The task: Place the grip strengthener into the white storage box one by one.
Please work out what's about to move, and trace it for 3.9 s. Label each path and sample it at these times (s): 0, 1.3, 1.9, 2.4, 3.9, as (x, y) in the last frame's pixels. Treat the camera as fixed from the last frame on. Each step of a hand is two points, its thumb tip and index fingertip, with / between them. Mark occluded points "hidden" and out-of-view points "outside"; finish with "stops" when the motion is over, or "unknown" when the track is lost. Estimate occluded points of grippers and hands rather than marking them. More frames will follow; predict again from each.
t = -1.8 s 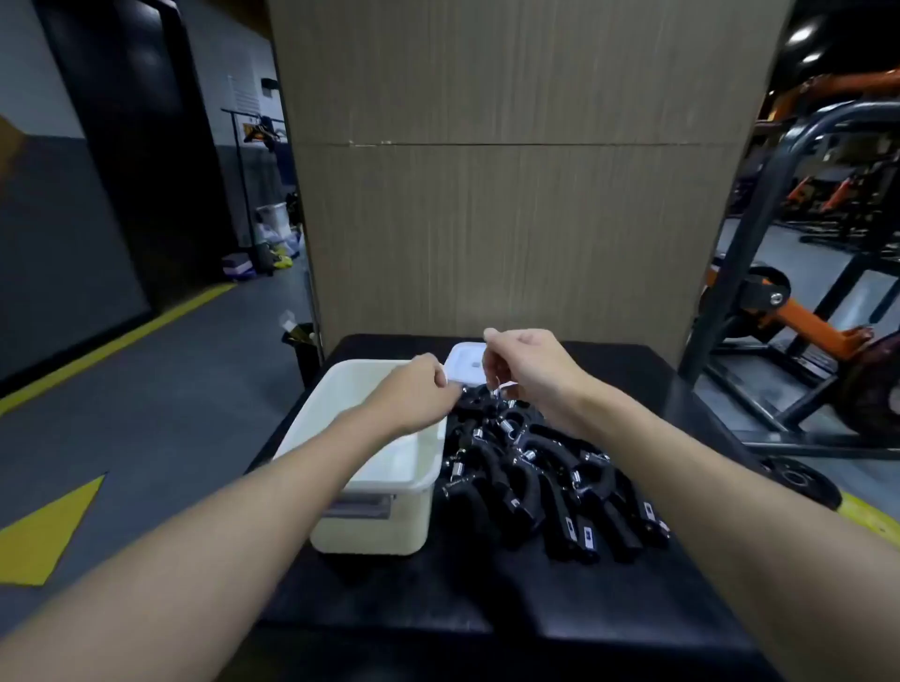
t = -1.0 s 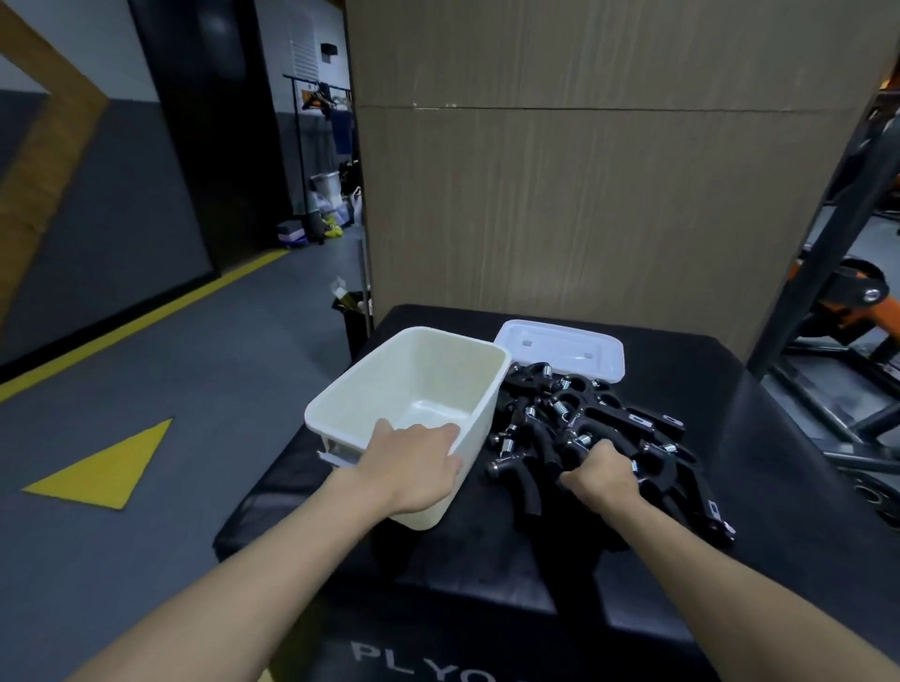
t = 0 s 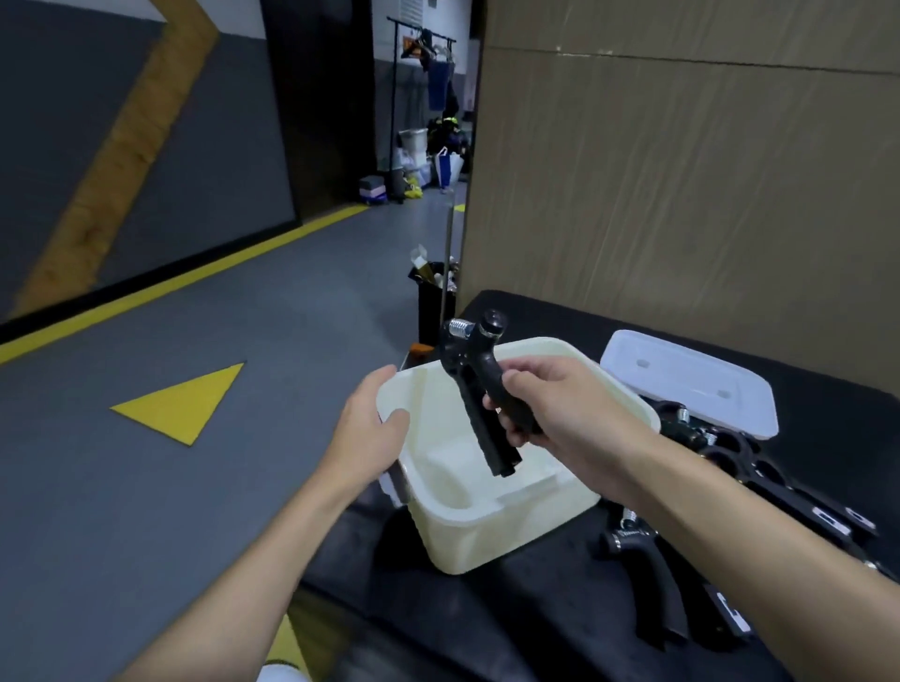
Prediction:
black grip strengthener: (485, 387) (423, 467) stops
black grip strengthener: (661, 579) (661, 579) (661, 579) (668, 541) (443, 470)
left hand: (397, 409)/(387, 366) (383, 394)/(407, 383) (388, 396)/(396, 372) (445, 461)/(387, 384) (433, 508)/(387, 386)
right hand: (513, 389)/(481, 397) (428, 470)/(427, 457) (644, 479)/(658, 512) (642, 536)/(657, 521) (441, 465)/(447, 469)

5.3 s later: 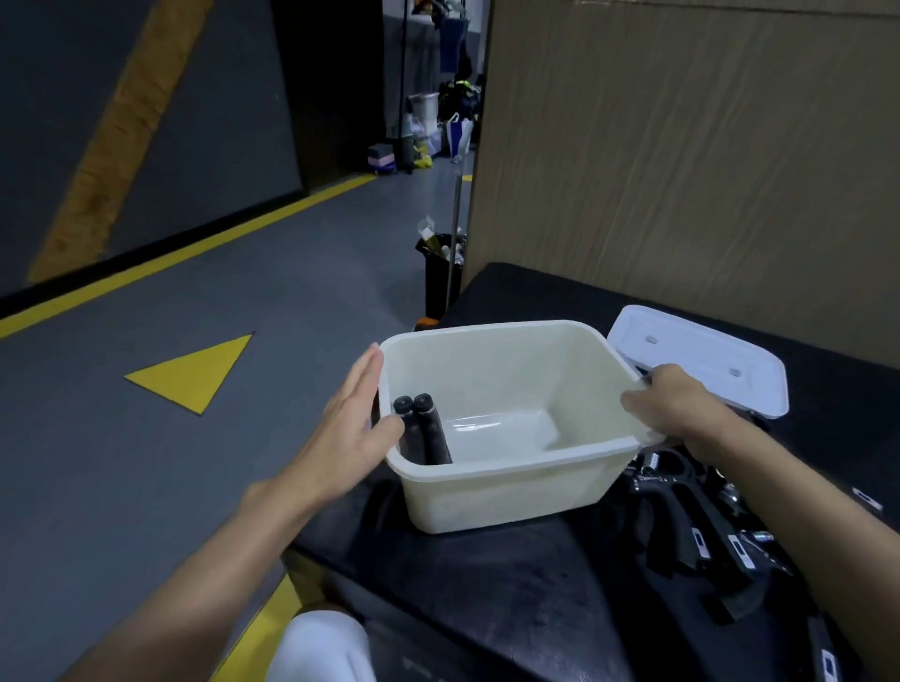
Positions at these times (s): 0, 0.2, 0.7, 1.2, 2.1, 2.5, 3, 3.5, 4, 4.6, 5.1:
white storage box: (513, 422) (518, 435) (517, 443) (527, 447) (528, 456) (534, 453) (536, 452) (533, 451) (532, 450) stops
black grip strengthener: hidden hidden (731, 533) (721, 512) (519, 426) (470, 446) (464, 453) stops
left hand: (392, 415)/(377, 349) (393, 404)/(399, 343) (394, 397)/(410, 341) (402, 392)/(411, 339) (392, 411)/(408, 358) stops
right hand: (637, 400)/(634, 407) (641, 439)/(647, 441) (696, 484)/(705, 504) (668, 494)/(700, 513) (516, 411)/(517, 423) (476, 445)/(475, 448) (460, 455)/(469, 461) (435, 471)/(431, 461) (427, 450)/(455, 462) (460, 397)/(459, 446) (433, 396)/(448, 395)

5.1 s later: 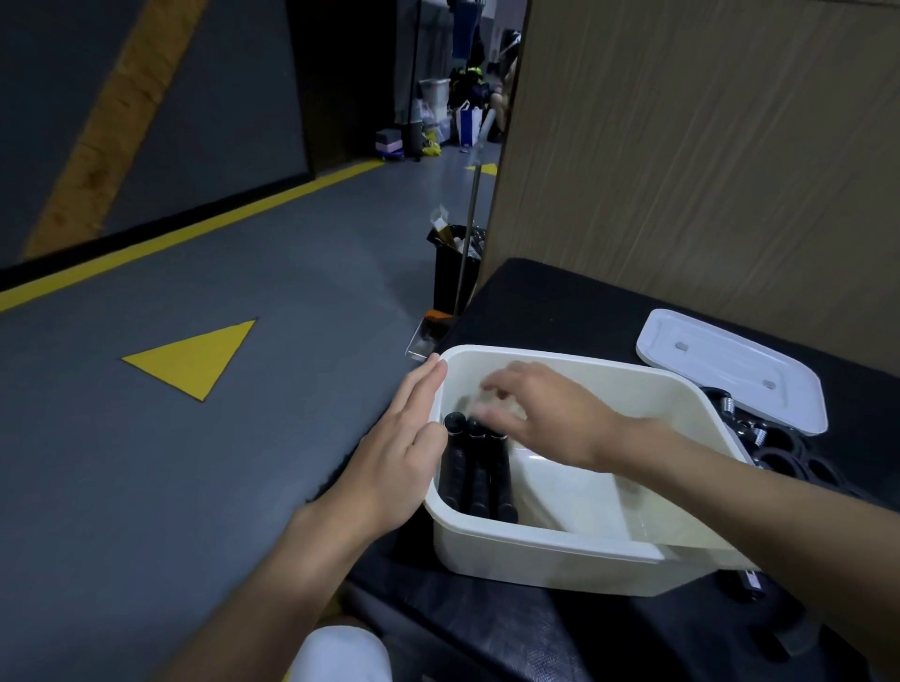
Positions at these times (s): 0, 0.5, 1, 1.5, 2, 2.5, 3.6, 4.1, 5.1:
black grip strengthener: hidden hidden hidden hidden (839, 542) (811, 532) (553, 465) (525, 468) (524, 466)
left hand: (429, 420)/(441, 360) (430, 422)/(442, 363) (429, 420)/(441, 361) (430, 415)/(443, 359) (433, 403)/(444, 359) (445, 409)/(448, 359) (454, 418)/(456, 379) (457, 421)/(457, 370) (458, 421)/(475, 378)
right hand: (474, 404)/(485, 403) (449, 432)/(463, 433) (498, 445)/(512, 438) (515, 439)/(522, 408) (817, 488)/(814, 472) (765, 519)/(776, 486) (539, 420)/(539, 431) (519, 434)/(519, 452) (527, 474)/(530, 438)

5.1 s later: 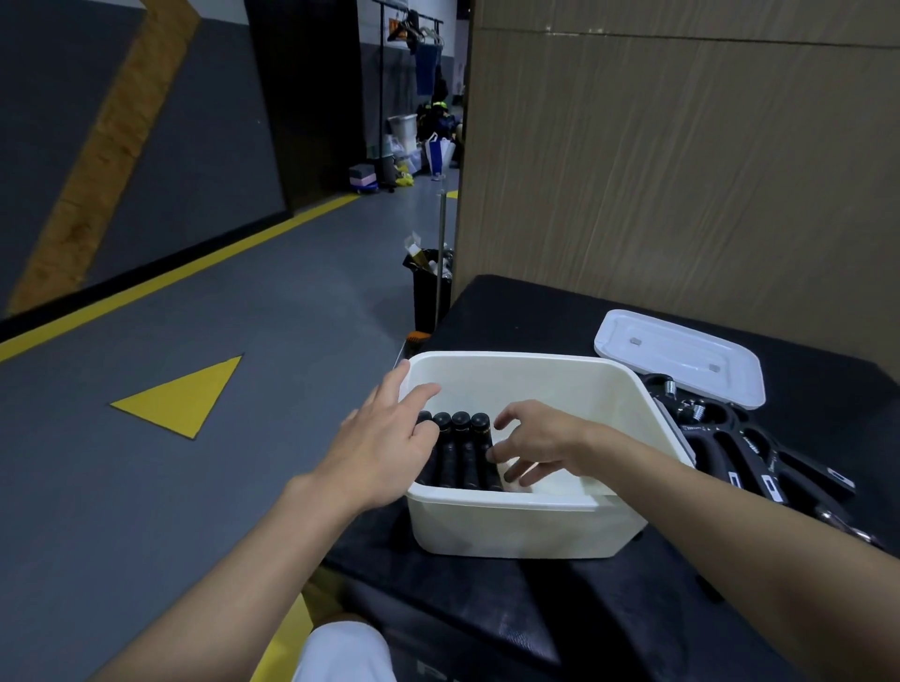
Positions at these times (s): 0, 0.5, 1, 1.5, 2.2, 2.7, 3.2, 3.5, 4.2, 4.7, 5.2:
white storage box: (537, 451) (536, 456) (541, 457) (540, 455) (542, 458) (537, 456) (514, 451) (500, 452) (504, 455) (525, 453) (528, 447)
black grip strengthener: hidden hidden (737, 439) (734, 447) (764, 379) (691, 415) (655, 370) (617, 393) (606, 371) (551, 377) (523, 378)
left hand: (422, 414)/(437, 378) (428, 415)/(446, 385) (431, 415)/(445, 382) (428, 415)/(444, 382) (425, 418)/(433, 367) (409, 412)/(412, 361) (401, 436)/(405, 397) (429, 456)/(379, 381) (416, 453)/(411, 439) (478, 398)/(487, 337) (505, 380)/(516, 367)
right hand: (490, 459)/(493, 429) (621, 392)/(602, 389) (706, 423)/(715, 404) (697, 461)/(744, 444) (784, 386)/(807, 381) (657, 413)/(676, 440) (643, 398)/(654, 388) (598, 397)/(604, 404) (600, 367)/(597, 390) (545, 369)/(553, 368) (519, 384)/(514, 387)

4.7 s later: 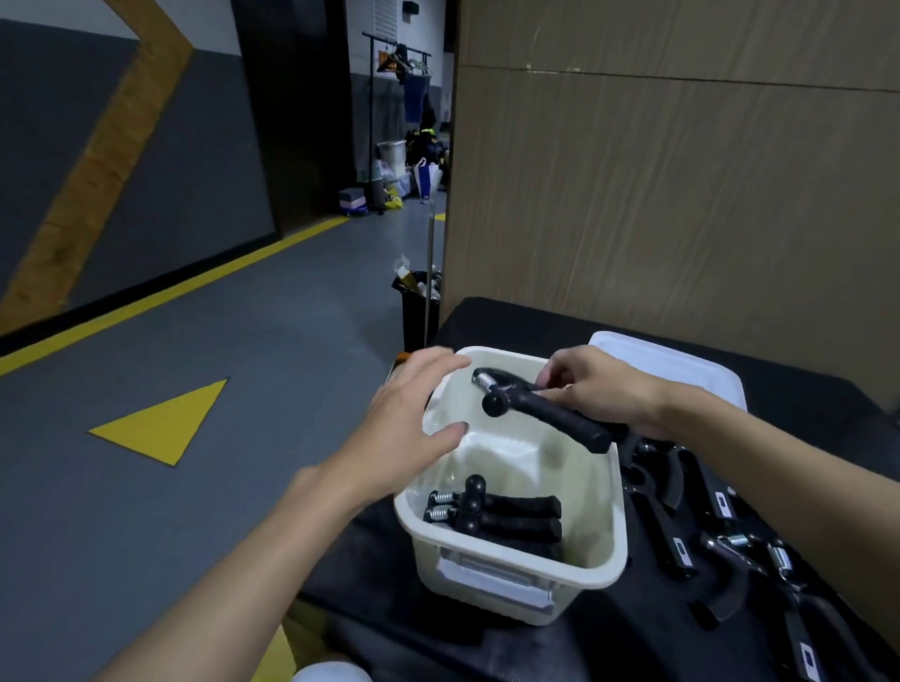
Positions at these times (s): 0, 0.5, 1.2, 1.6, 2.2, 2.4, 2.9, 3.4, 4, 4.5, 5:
black grip strengthener: (537, 404) (510, 407) (495, 481) stops
black grip strengthener: hidden hidden hidden hidden hidden hidden (649, 437) (655, 441) (690, 333) (530, 394) (504, 442)
left hand: (465, 425)/(473, 364) (491, 407)/(502, 393) (430, 410)/(440, 424) (430, 402)/(440, 420) (428, 400)/(435, 419) (427, 399)/(431, 421) (428, 400)/(460, 391) (427, 398)/(452, 386) (428, 400)/(453, 391) (426, 400)/(429, 417) (426, 400)/(432, 418)
right hand: (531, 394)/(539, 394) (505, 411)/(501, 414) (486, 481)/(488, 480) (488, 482)/(484, 487) (497, 459)/(488, 448) (551, 399)/(541, 407) (624, 433)/(636, 442) (635, 445)/(650, 448) (686, 371)/(687, 358) (547, 399)/(553, 397) (515, 435)/(520, 434)

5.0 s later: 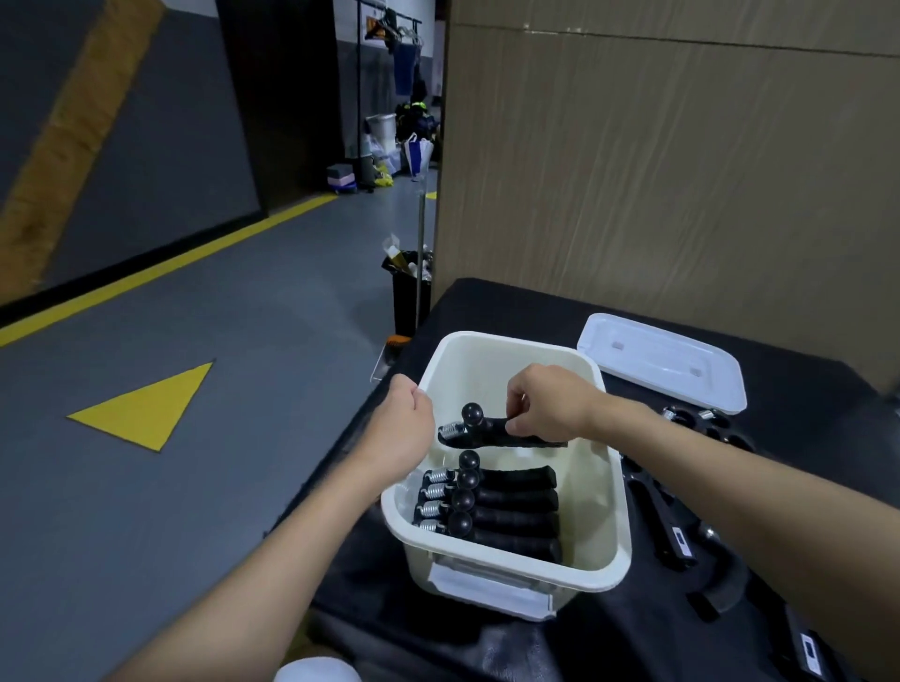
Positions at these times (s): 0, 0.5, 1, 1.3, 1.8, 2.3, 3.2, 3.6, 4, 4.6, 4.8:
black grip strengthener: (499, 430) (491, 454) (491, 460) stops
black grip strengthener: (652, 513) (652, 513) (652, 513) (652, 513) (652, 513) (652, 513) (662, 495) (692, 414) (590, 348) (493, 437) (493, 446)
right hand: (511, 423)/(516, 422) (506, 449)/(508, 444) (511, 454)/(503, 455) (511, 453)/(498, 454) (515, 453)/(489, 452) (517, 432)/(500, 433) (619, 493)/(641, 496) (657, 395)/(665, 412) (582, 342)/(569, 340) (508, 426)/(490, 435) (501, 435)/(486, 439)

